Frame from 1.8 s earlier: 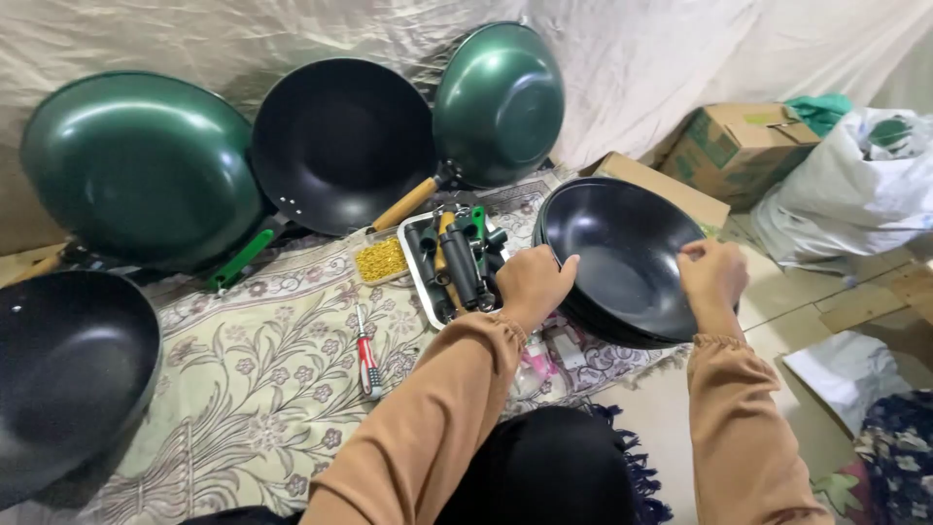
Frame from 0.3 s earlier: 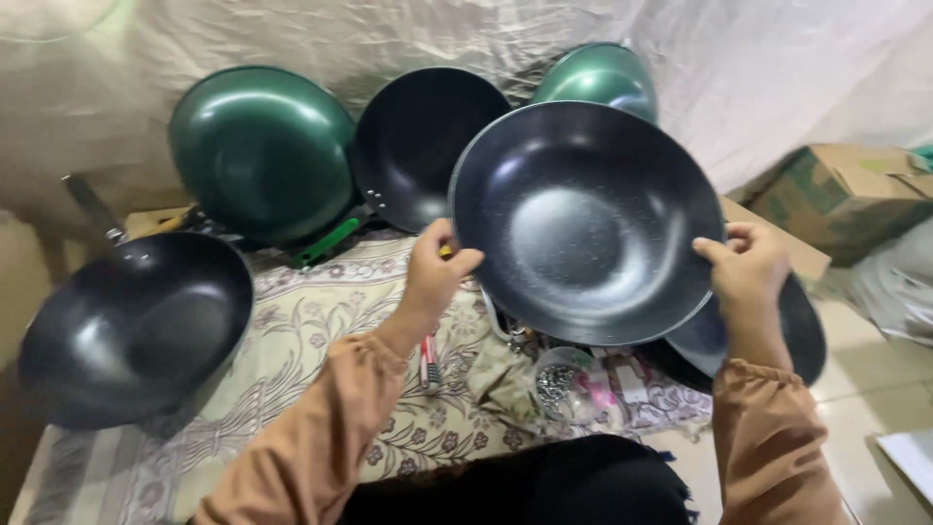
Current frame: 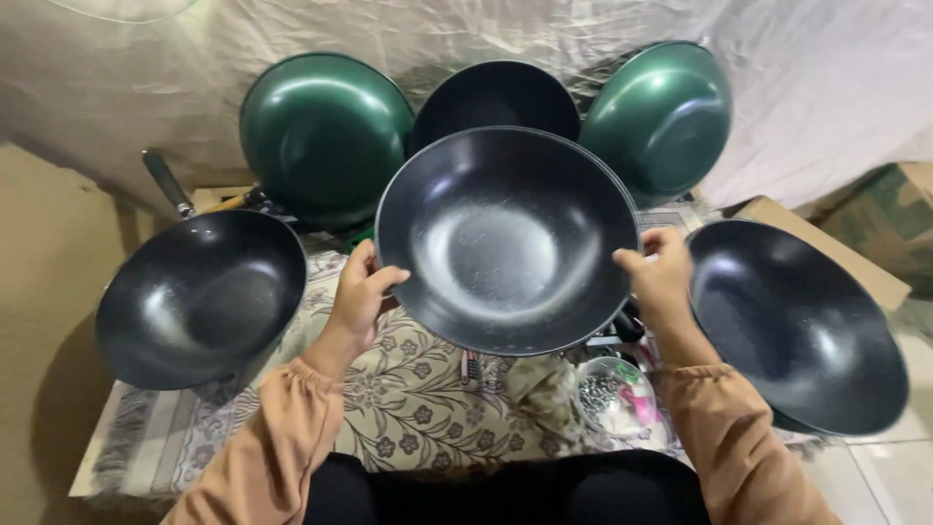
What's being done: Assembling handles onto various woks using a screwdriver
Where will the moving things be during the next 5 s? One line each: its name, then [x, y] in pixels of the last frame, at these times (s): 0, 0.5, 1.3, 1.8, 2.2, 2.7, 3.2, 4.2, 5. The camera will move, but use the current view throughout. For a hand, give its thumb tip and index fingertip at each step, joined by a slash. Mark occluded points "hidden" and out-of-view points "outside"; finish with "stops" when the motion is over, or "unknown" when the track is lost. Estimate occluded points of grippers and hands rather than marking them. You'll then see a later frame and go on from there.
black wok with green outside, no handle: [507, 241] [428, 287] [425, 297] [423, 297] [418, 311] [409, 324] [413, 328] [413, 356] [410, 349]
red-handled screwdriver: [471, 365] hidden hidden hidden [511, 356] [513, 368] hidden hidden hidden
left hand: [410, 271]/[393, 262] [341, 305]/[321, 285] [338, 304]/[319, 289] [338, 310]/[317, 296] [333, 332]/[312, 320] [336, 344]/[301, 325] [462, 414]/[467, 403] [525, 390]/[503, 322] [526, 405]/[495, 341]
right hand: [617, 253]/[636, 243] [520, 314]/[537, 308] [456, 391]/[498, 335] [452, 381]/[470, 338] [511, 380]/[522, 345] [500, 338]/[518, 352] [511, 295]/[513, 293] [498, 287]/[502, 290] [507, 283]/[512, 285]

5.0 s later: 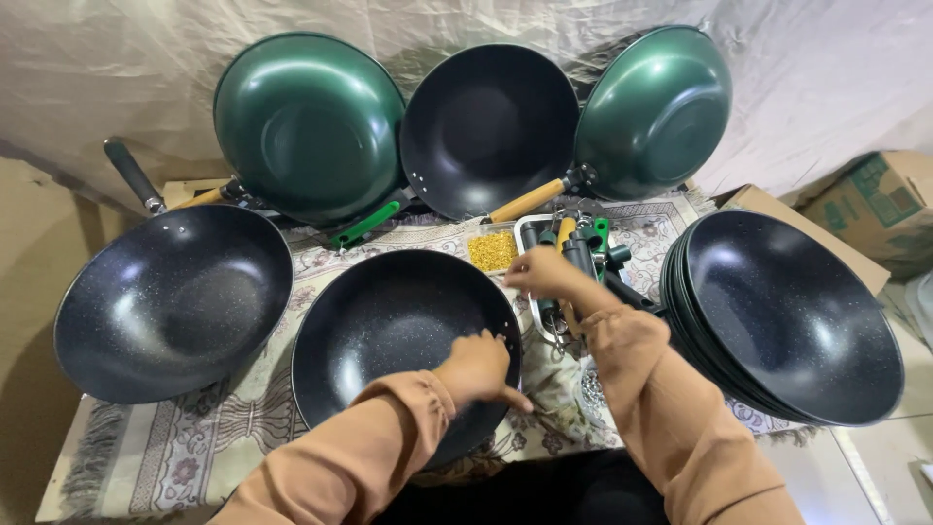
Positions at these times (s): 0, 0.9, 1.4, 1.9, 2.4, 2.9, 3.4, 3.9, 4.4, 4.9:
metal handle bracket: hidden [607, 254] [599, 258] [605, 250] [608, 238] [571, 235] [486, 267] [461, 294] [461, 282] [465, 285]
left hand: [529, 408]/[493, 341] [599, 269]/[602, 256] [596, 281]/[597, 257] [592, 278]/[593, 241] [589, 281]/[575, 243] [578, 277]/[561, 224] [476, 291]/[471, 260] [449, 311]/[449, 289] [445, 305]/[443, 280] [445, 299]/[448, 293]
right hand: [504, 281]/[508, 283] [605, 271]/[599, 248] [606, 270]/[604, 256] [611, 254]/[611, 241] [618, 235]/[618, 228] [592, 236]/[582, 224] [505, 259]/[499, 247] [480, 281]/[478, 265] [473, 300]/[469, 284] [467, 306]/[466, 293]

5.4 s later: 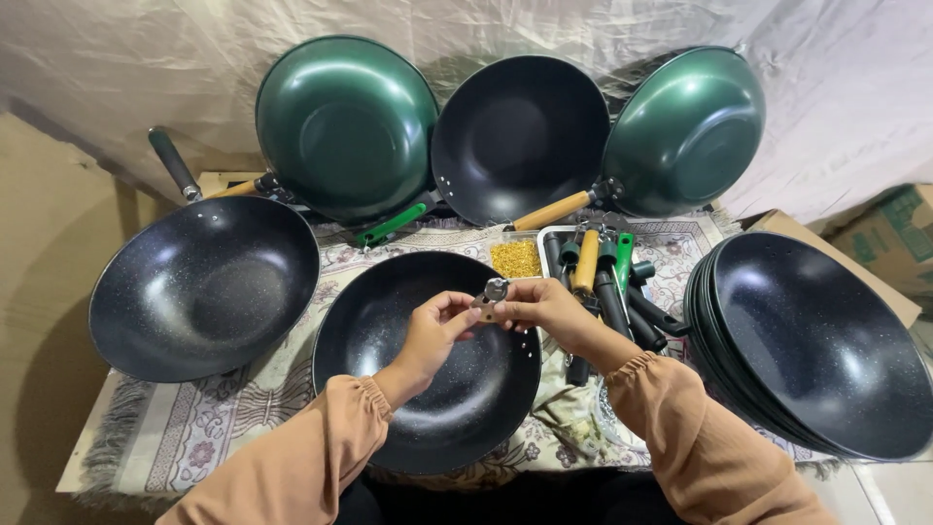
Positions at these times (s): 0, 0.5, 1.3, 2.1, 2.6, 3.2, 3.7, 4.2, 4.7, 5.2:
black wok with green outside, no handle: [426, 362] [426, 362] [426, 362] [424, 349] [415, 331] [441, 320] [475, 312] [468, 320] stops
metal handle bracket: [491, 299] [496, 295] [507, 305] [537, 335] [543, 316] [540, 270] [536, 238] [520, 259] stops
left hand: [479, 313]/[478, 305] [483, 309]/[482, 302] [481, 325]/[481, 337] [491, 452]/[482, 420] [486, 393]/[472, 391] [461, 288]/[458, 279] [476, 238]/[483, 254] [478, 252]/[495, 262] [481, 243]/[499, 255] [488, 270]/[498, 257]
right hand: [496, 310]/[498, 306] [500, 304]/[502, 295] [520, 309]/[508, 306] [544, 355]/[526, 348] [543, 334]/[532, 336] [526, 283]/[529, 279] [514, 252]/[518, 252] [516, 276]/[519, 261] [505, 274]/[512, 257] [505, 277]/[515, 257]

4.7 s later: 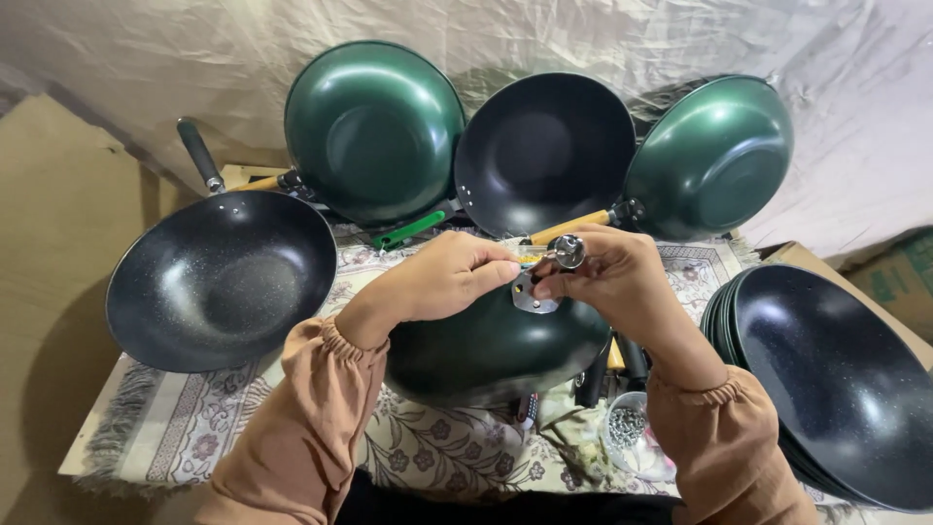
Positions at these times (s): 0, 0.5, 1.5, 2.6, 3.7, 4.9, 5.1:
black wok with green outside, no handle: [493, 341] [492, 341] [480, 348] [473, 363] [458, 347] stops
metal handle bracket: [545, 274] [546, 276] [531, 283] [520, 314] [515, 314] [509, 321] [508, 322]
left hand: [512, 260]/[526, 273] [518, 288]/[526, 275] [505, 293]/[511, 285] [491, 318]/[495, 327] [492, 322]/[486, 320] [482, 329]/[488, 324] [482, 330]/[487, 323]
right hand: [532, 293]/[541, 277] [532, 296]/[544, 277] [543, 318]/[538, 275] [540, 346]/[534, 313] [520, 330]/[516, 294] [499, 341]/[503, 310] [499, 339]/[503, 309]

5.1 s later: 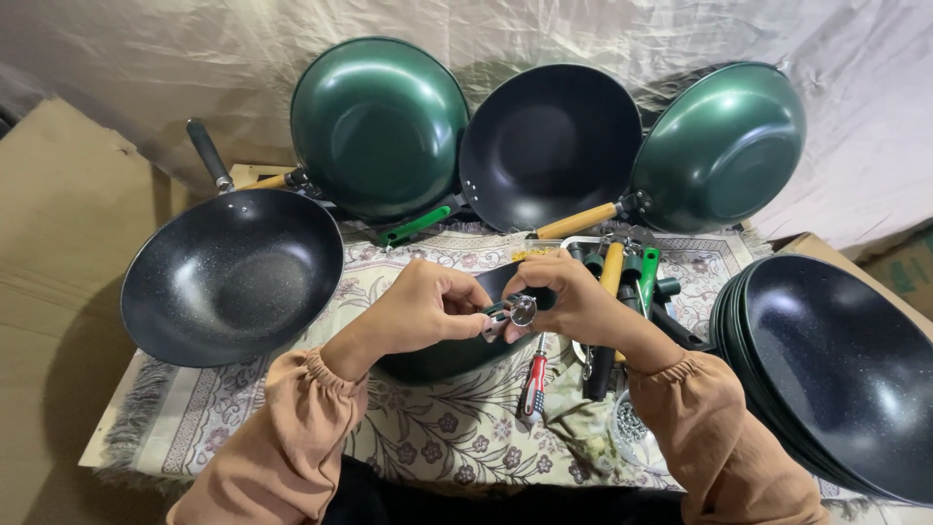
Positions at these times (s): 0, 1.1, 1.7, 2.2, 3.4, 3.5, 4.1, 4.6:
left hand: [484, 323]/[490, 316] [491, 321]/[478, 315] [488, 321]/[475, 318] [482, 314]/[471, 317] [482, 323]/[472, 325] stops
right hand: [502, 332]/[506, 302] [521, 328]/[512, 295] [512, 325]/[506, 298] stops

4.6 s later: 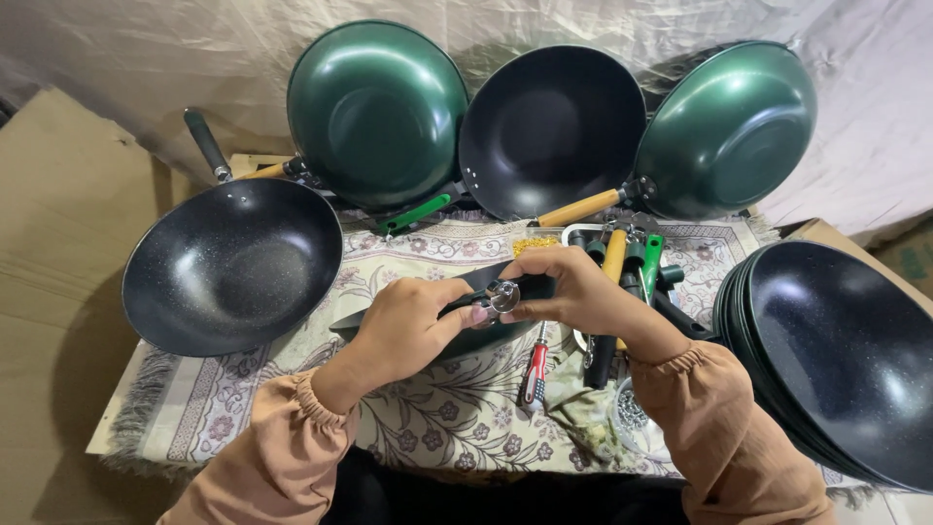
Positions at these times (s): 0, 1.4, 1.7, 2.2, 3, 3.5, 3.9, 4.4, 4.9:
left hand: [479, 303]/[469, 315] [472, 330]/[477, 276] [477, 331]/[475, 289] [473, 301]/[456, 321] stops
right hand: [506, 313]/[498, 292] [501, 319]/[498, 295] [499, 322]/[496, 298] [508, 318]/[495, 283] [491, 320]/[487, 288] [491, 325]/[491, 278] [486, 330]/[487, 283] [484, 327]/[487, 288] [487, 320]/[488, 292]

